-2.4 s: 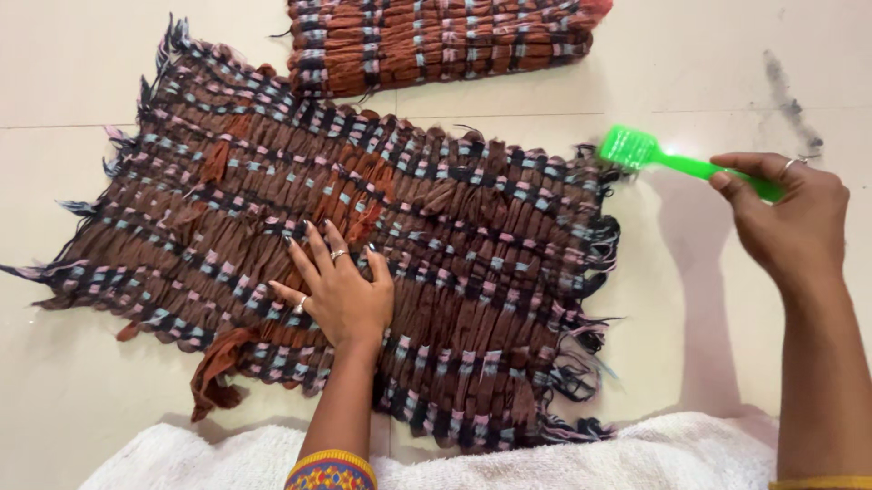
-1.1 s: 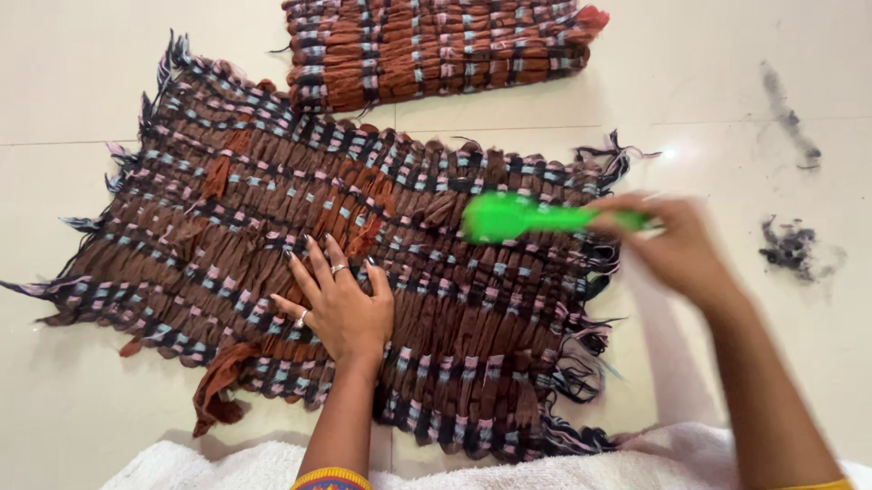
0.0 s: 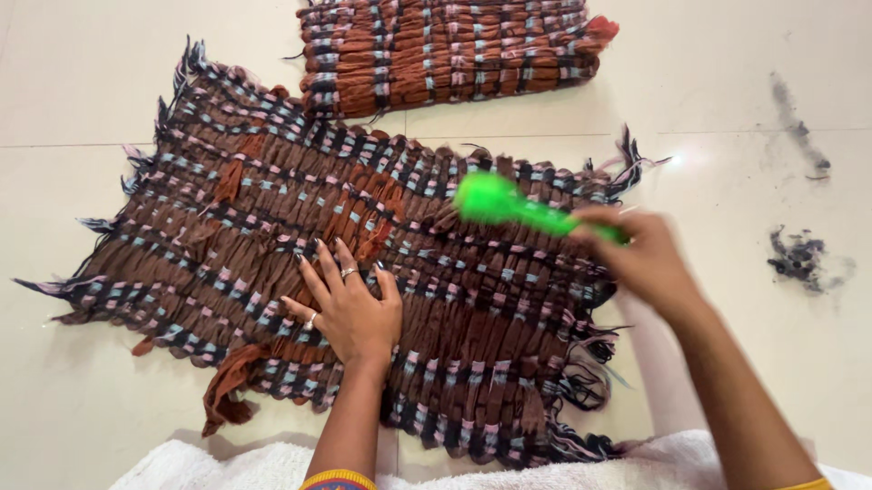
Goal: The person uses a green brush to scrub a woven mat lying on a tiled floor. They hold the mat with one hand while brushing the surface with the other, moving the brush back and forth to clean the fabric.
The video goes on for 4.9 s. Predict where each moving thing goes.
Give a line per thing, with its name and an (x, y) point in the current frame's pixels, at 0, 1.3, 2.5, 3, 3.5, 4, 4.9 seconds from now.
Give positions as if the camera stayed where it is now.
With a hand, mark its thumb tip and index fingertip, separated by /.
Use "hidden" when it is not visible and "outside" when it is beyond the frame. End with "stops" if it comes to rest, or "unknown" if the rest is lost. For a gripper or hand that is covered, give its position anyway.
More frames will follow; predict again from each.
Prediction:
green scrub brush: (538, 215) (559, 214) (597, 161) (619, 160) (602, 166) (607, 165) (559, 179)
brown woven mat with frayed fringe: (354, 259) (363, 272) (372, 273) (369, 273) (380, 274) stops
left hand: (376, 273)/(332, 243) (498, 337)/(476, 281) (502, 332)/(484, 281) (492, 323)/(465, 264) (507, 353)/(498, 297) stops
right hand: (579, 238)/(573, 223) (596, 223)/(592, 213) (612, 197)/(611, 180) (641, 194)/(642, 173) (635, 195)/(629, 175) (621, 198)/(625, 176) (581, 214)/(587, 196)

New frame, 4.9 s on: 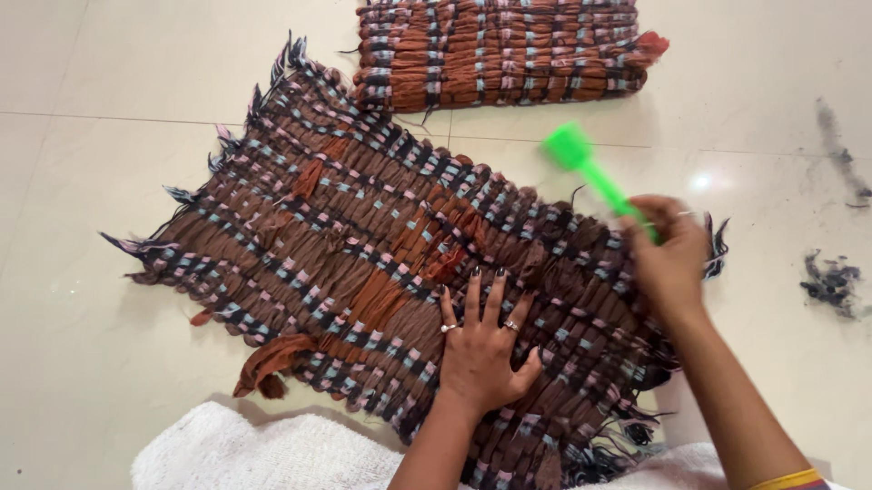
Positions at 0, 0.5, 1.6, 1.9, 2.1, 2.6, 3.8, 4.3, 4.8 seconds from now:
green scrub brush: (599, 181) (641, 168) (616, 161) (512, 254) (559, 208) (502, 245) (534, 188) (504, 205) (495, 214)
brown woven mat with frayed fringe: (413, 269) (414, 269) (395, 263) (422, 271) (432, 279) (437, 279) stops
left hand: (534, 353)/(525, 291) (534, 351)/(525, 289) (493, 272)/(444, 229) (537, 311)/(505, 264) (545, 324)/(521, 277) (550, 321)/(525, 276) (552, 319)/(528, 271) stops
right hand: (620, 218)/(627, 200) (665, 201)/(670, 188) (639, 194)/(646, 185) (543, 264)/(542, 253) (603, 226)/(603, 214) (540, 251)/(524, 244) (567, 218)/(569, 208) (540, 229)/(552, 210) (537, 239)/(554, 207)

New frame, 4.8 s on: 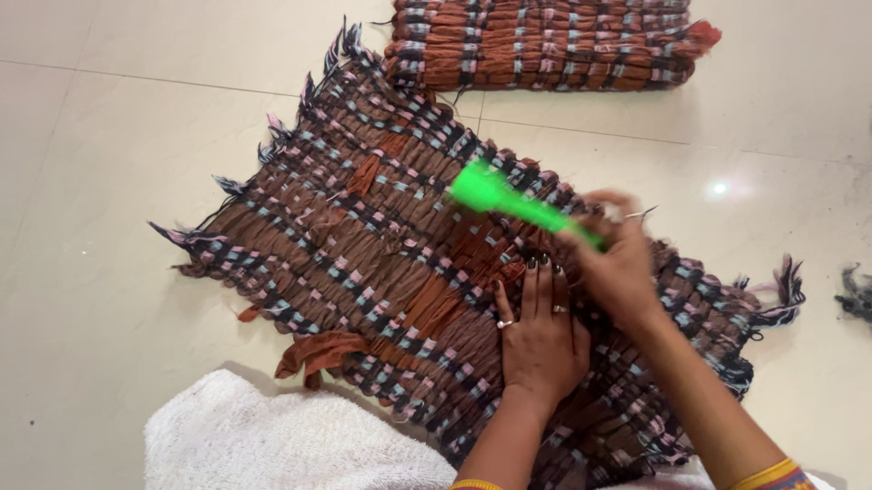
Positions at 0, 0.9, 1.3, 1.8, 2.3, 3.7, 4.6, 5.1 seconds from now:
green scrub brush: (525, 208) (536, 226) (554, 193) (578, 179) (601, 176) (585, 242) (717, 175) (668, 179)
brown woven mat with frayed fringe: (459, 264) (462, 267) (463, 265) (459, 264) (460, 265) (518, 289) stops
left hand: (577, 325)/(554, 274) (580, 323)/(558, 276) (580, 321)/(558, 272) (575, 322)/(554, 267) (570, 312)/(555, 266) (401, 222)/(369, 190) (378, 245)/(340, 212) (380, 245)/(341, 212)
right hand: (566, 238)/(587, 206) (583, 238)/(583, 218) (597, 221)/(596, 212) (622, 205)/(632, 189) (641, 202)/(653, 183) (625, 260)/(625, 251) (742, 190)/(763, 191) (706, 198)/(728, 201)

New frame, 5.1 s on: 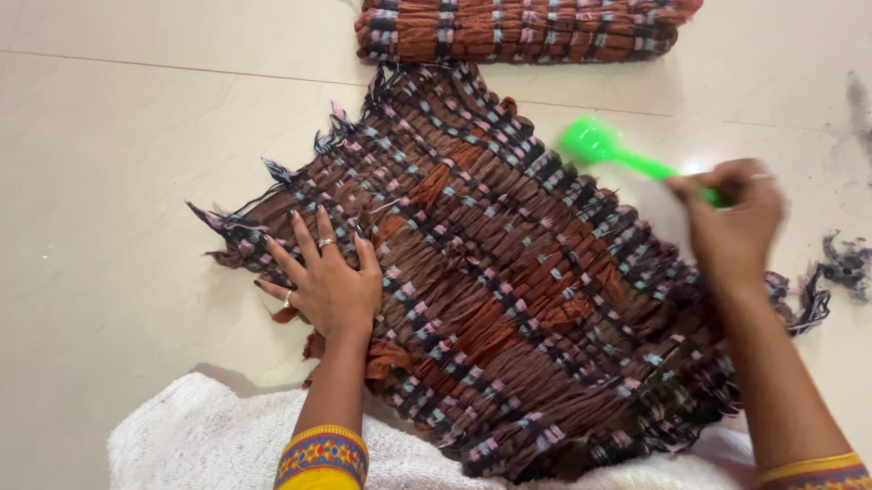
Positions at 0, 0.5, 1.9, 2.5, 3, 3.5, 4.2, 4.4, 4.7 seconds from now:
green scrub brush: (640, 163) (552, 191) (678, 138) (664, 122) (670, 117) (606, 131) (601, 130) (528, 153) (615, 121)
brown woven mat with frayed fringe: (499, 282) (498, 279) (509, 281) (511, 279) (515, 279) stops
left hand: (359, 242)/(319, 211) (357, 241)/(317, 211) (368, 242)/(329, 212) (371, 242)/(332, 213) (373, 242)/(334, 213) stops
right hand: (678, 180)/(700, 182) (597, 218)/(599, 210) (688, 177)/(701, 179) (673, 166)/(686, 157) (672, 159)/(684, 152) (632, 169)/(648, 153) (629, 161)/(650, 141) (552, 208)/(554, 194) (630, 172)/(637, 156)

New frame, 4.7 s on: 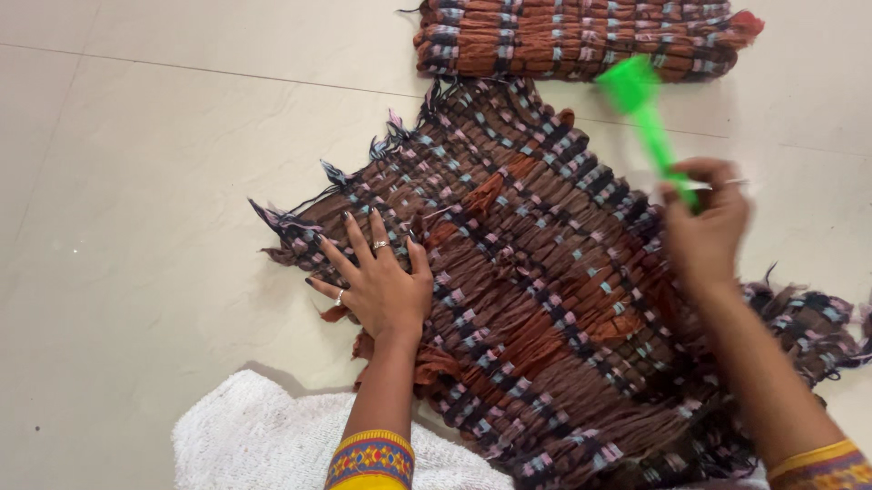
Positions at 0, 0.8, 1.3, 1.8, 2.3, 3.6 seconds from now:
green scrub brush: (653, 133) (683, 118) (650, 144) (514, 181) (481, 183) (711, 167)
right hand: (667, 184)/(674, 169) (699, 165)/(718, 148) (676, 179)/(689, 165) (561, 210)/(555, 193) (524, 201)/(526, 194) (736, 207)/(752, 202)

